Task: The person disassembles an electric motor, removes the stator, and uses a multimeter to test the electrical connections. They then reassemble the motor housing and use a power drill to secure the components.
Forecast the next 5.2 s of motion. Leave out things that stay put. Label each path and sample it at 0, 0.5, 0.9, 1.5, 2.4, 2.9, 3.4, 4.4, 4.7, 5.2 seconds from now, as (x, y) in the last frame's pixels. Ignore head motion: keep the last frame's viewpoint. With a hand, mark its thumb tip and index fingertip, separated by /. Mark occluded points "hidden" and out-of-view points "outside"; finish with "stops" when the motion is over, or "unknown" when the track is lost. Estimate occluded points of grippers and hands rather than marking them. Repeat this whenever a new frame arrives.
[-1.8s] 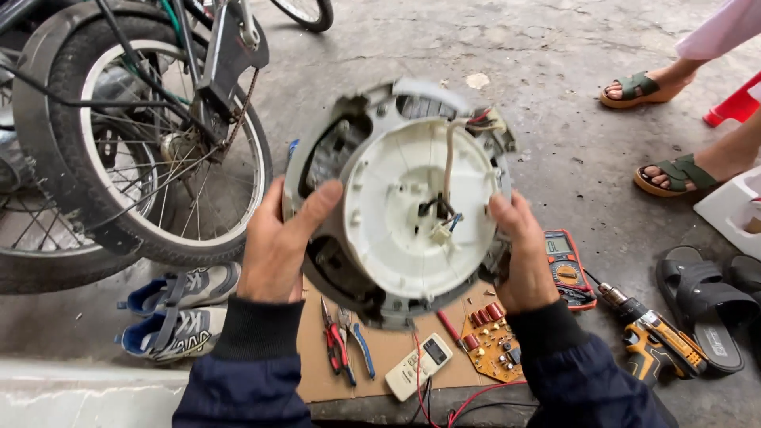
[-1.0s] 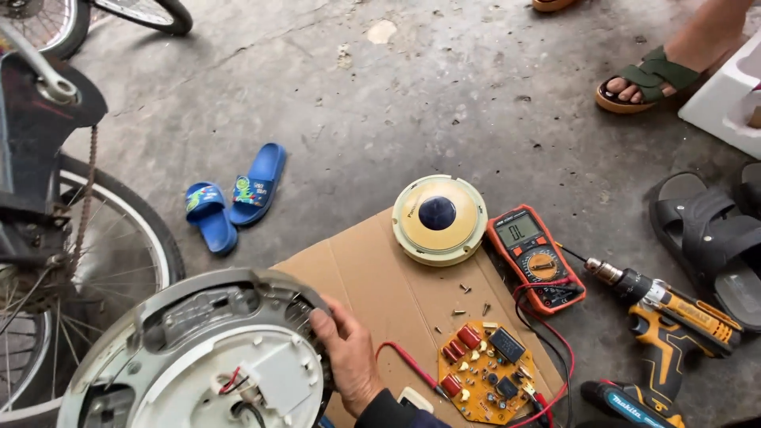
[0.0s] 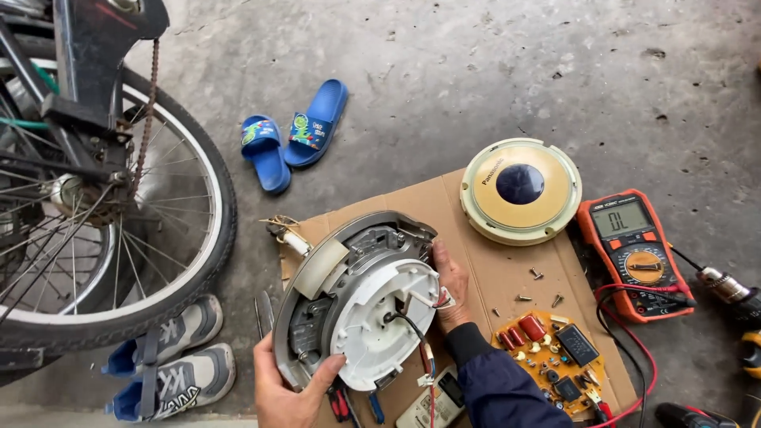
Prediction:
round grey fan motor with white plastic plate: (360, 300) (359, 314) (351, 317) (344, 323) (349, 313) (345, 324) (388, 310) (379, 302) stops
left hand: (339, 358)/(289, 329) (342, 362)/(294, 330) (307, 360)/(298, 328) (304, 351)/(305, 330) (307, 347)/(307, 325) (297, 354)/(278, 309) (369, 338)/(344, 319) (366, 332)/(342, 342) (370, 336)/(340, 340) (376, 337)/(307, 290)
right hand: (437, 243)/(429, 273) (457, 336)/(457, 307) (385, 348)/(406, 319) (358, 392)/(362, 384) (383, 397)/(390, 374) (351, 394)/(354, 382) (368, 404)/(362, 390) (427, 332)/(432, 299) (415, 337)/(432, 301) (417, 330)/(439, 302)

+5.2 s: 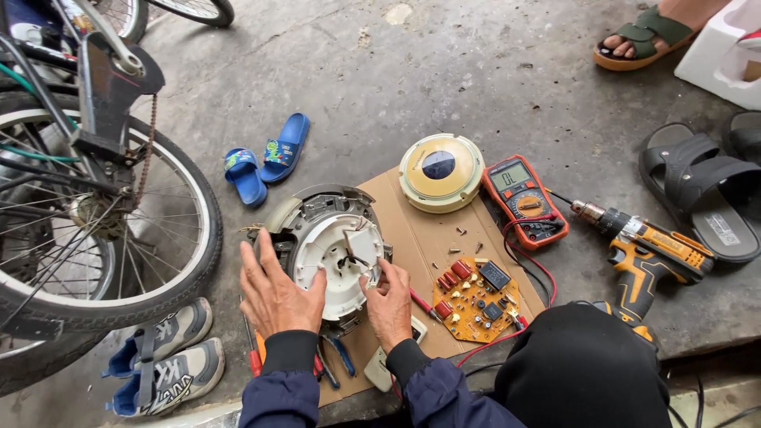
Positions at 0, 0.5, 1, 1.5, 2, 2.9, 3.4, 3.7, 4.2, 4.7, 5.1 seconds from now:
round grey fan motor with white plastic plate: (325, 256) (326, 253) (329, 256) (325, 264) (323, 258) (327, 253) (325, 254) (322, 254) (320, 251) (316, 246) (311, 249)
left hand: (321, 274)/(260, 231) (327, 273)/(247, 236) (326, 275)/(247, 239) (324, 276)/(246, 243) (321, 278)/(245, 240) (324, 276)/(248, 243) (323, 275)/(247, 242) (322, 277)/(247, 241) (313, 283)/(243, 242) stops
right hand: (360, 278)/(380, 260) (351, 288)/(374, 261) (359, 294)/(374, 263) (448, 260)/(443, 251) (454, 248)/(462, 246) (340, 269)/(338, 265) (328, 264)/(328, 259) (328, 263)/(327, 261) (342, 262)/(347, 256) (341, 253)/(346, 258) (329, 268)/(337, 260)

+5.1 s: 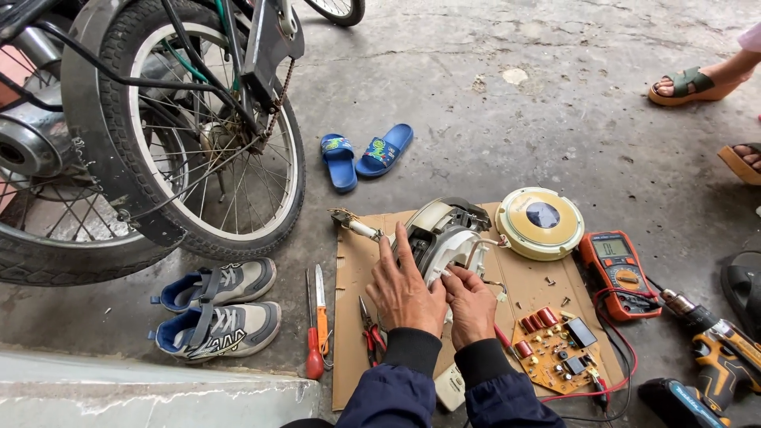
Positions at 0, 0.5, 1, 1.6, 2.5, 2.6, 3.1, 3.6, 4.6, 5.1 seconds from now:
round grey fan motor with white plastic plate: (442, 250) (445, 250) (444, 249) (446, 255) (456, 266) (448, 265) (464, 267) stops
yellow and black cordless drill: (721, 350) (721, 350) (721, 350) (721, 350) (721, 350) (721, 350) (738, 363) outside (627, 405) (557, 379)
left hand: (435, 283)/(398, 223) (438, 279)/(399, 226) (439, 277)/(400, 226) (439, 280)/(401, 228) (444, 284)/(405, 231) (441, 283)/(396, 228) (454, 281)/(411, 229) (448, 277)/(412, 227) stops
right hand: (443, 273)/(447, 268) (451, 265)/(447, 276) (451, 268)/(446, 268) (447, 275)/(445, 270) (537, 395)/(527, 375) (752, 399)/(703, 400) (708, 366)/(710, 375) outside unknown

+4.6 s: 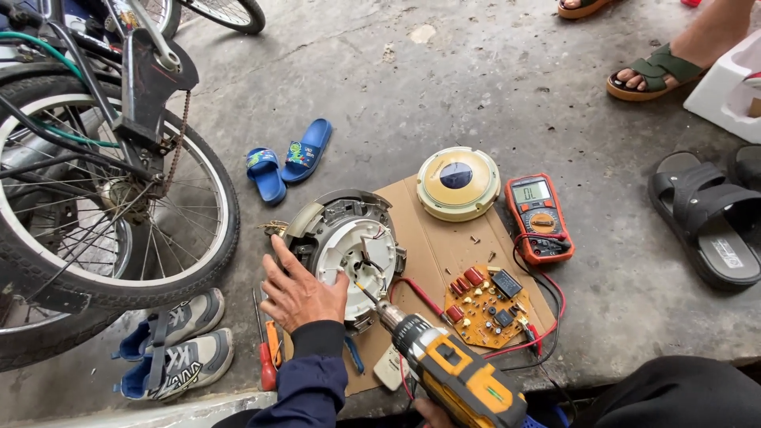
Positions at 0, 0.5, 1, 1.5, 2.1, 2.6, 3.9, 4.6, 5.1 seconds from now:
yellow and black cordless drill: (507, 347) (446, 340) (438, 339) (440, 337) (442, 335) (457, 320) (452, 327) stops

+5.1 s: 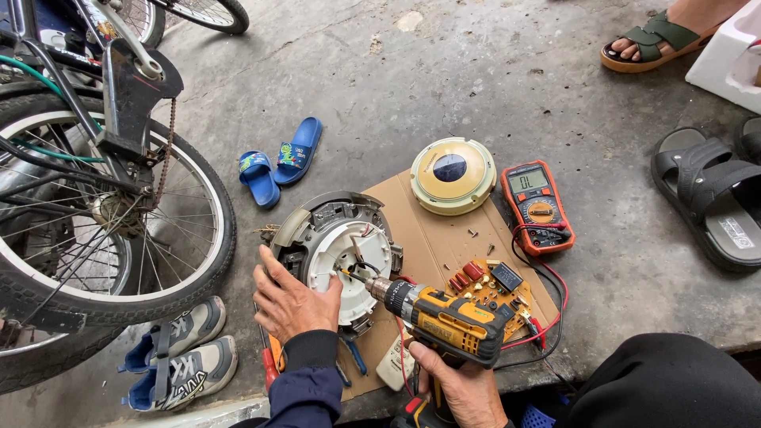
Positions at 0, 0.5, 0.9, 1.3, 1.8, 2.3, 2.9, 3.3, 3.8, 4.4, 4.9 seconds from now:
left hand: (332, 276)/(261, 251) (331, 276)/(261, 251) (334, 274)/(262, 251) (336, 274)/(264, 252) (336, 270)/(264, 247) (336, 270)/(266, 247) (335, 274)/(265, 249) (339, 260)/(269, 246) (336, 286)/(261, 245) (340, 277)/(269, 246) (338, 278)/(269, 248)
right hand: (414, 343)/(413, 342) (412, 346)/(422, 333) (407, 360)/(409, 330) (408, 349)/(406, 335) (407, 348)/(407, 310) (417, 338)/(419, 318) (416, 332)/(417, 333) (414, 331)/(410, 336) (412, 328)/(412, 338) (403, 346)/(413, 368) (404, 339)/(415, 368)

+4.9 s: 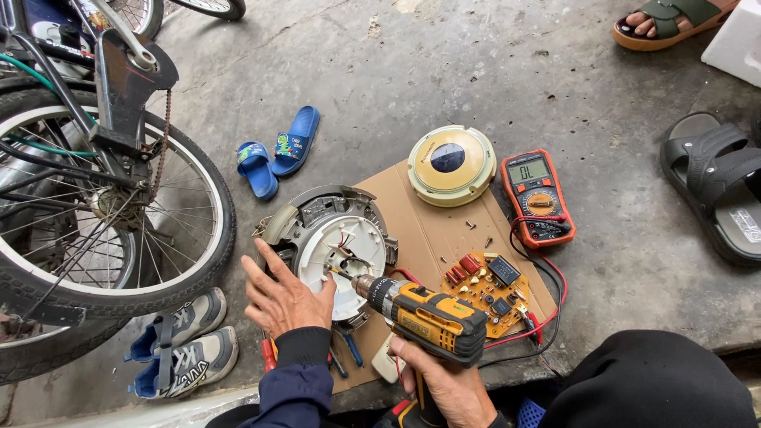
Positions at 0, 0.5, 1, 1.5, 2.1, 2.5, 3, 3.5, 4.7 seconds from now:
yellow and black cordless drill: (433, 323) (433, 325) (434, 324) (424, 330) (436, 320) (435, 319) (447, 314) (444, 317) (425, 344)
left hand: (331, 273)/(257, 245) (332, 273)/(257, 247) (332, 274)/(259, 247) (326, 273)/(257, 248) (325, 267)/(258, 246) (326, 269)/(258, 246) (326, 271)/(258, 246) (330, 282)/(258, 250) (312, 282)/(288, 282)
right hand: (392, 338)/(402, 367) (393, 341)/(396, 356) (393, 340)/(392, 349) (384, 352)/(392, 345) (404, 336)/(403, 320) (401, 336)/(402, 334) (404, 329)/(407, 335) (399, 331)/(404, 337) (386, 363)/(388, 372)

